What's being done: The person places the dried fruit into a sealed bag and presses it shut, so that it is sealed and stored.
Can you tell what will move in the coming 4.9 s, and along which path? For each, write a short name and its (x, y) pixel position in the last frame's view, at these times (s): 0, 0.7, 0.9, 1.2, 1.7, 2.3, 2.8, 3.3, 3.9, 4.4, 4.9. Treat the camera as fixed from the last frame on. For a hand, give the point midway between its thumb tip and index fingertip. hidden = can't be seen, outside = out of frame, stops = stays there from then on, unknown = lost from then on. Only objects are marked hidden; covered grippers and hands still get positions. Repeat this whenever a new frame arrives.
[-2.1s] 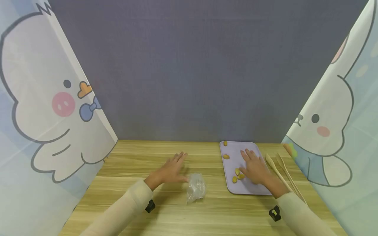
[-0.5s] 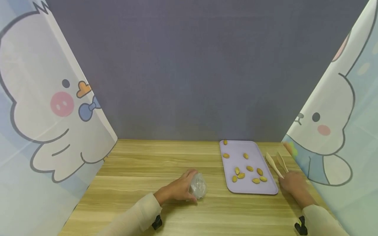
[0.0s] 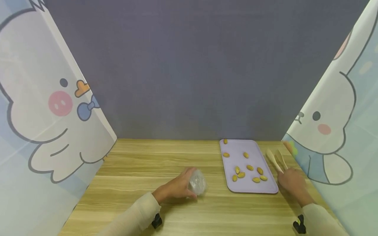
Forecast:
small clear plastic bag: (197, 183) (197, 178) (198, 178) (198, 178) (197, 178) (197, 177) (197, 177) (197, 176) (198, 175) stops
cream plastic tongs: (281, 168) (270, 159) (266, 159) (263, 161) (260, 161) (258, 161) (257, 160) (255, 159) (246, 158) (233, 161) (222, 164)
left hand: (197, 187) (196, 181) (196, 181) (196, 180) (196, 179) (197, 179) (197, 178) (197, 177) (198, 176) stops
right hand: (291, 178) (277, 167) (274, 168) (272, 172) (269, 173) (267, 173) (267, 173) (265, 172) (254, 170) (244, 172) (233, 177)

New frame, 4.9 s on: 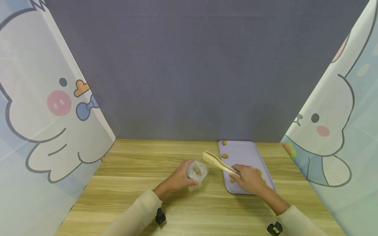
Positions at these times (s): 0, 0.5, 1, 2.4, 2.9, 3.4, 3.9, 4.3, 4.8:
cream plastic tongs: (221, 165) (214, 168) (218, 164) (238, 160) (238, 161) (238, 162) (238, 161) (238, 159) (234, 159)
right hand: (231, 178) (226, 180) (229, 176) (248, 169) (247, 171) (247, 171) (248, 171) (247, 170) (245, 169)

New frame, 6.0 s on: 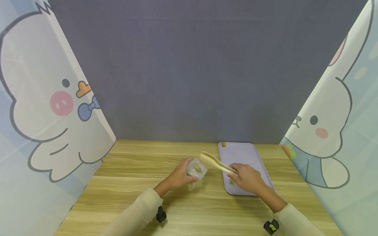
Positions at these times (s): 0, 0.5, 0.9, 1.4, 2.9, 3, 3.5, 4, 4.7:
cream plastic tongs: (219, 165) (215, 168) (218, 163) (225, 157) (234, 151) stops
right hand: (229, 176) (227, 180) (229, 174) (234, 167) (242, 162) stops

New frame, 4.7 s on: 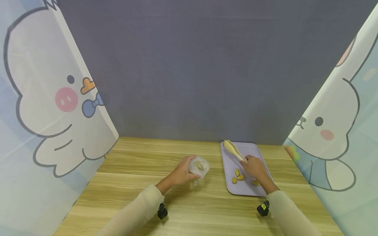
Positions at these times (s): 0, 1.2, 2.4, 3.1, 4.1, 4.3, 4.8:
cream plastic tongs: (237, 153) (223, 166) (232, 164) (246, 170) (248, 174) (247, 174) (245, 171)
right hand: (245, 164) (234, 178) (242, 176) (257, 182) (258, 184) stops

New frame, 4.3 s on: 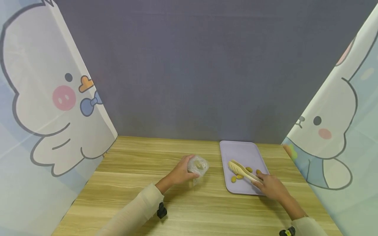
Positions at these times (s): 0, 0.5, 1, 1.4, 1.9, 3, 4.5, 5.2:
cream plastic tongs: (246, 173) (245, 170) (237, 167) (231, 163) (223, 162) (221, 162) (239, 173) (243, 180)
right hand: (256, 185) (256, 184) (248, 176) (241, 174) (232, 173) (230, 173) (250, 185) (253, 191)

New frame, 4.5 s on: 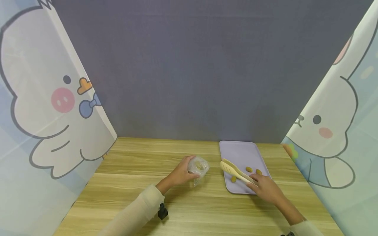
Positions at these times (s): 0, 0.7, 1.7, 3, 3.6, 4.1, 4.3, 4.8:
cream plastic tongs: (238, 173) (242, 180) (244, 181) (232, 166) (223, 165) (219, 165) (219, 164) (224, 165)
right hand: (249, 185) (252, 190) (255, 191) (242, 177) (232, 176) (229, 176) (229, 176) (234, 176)

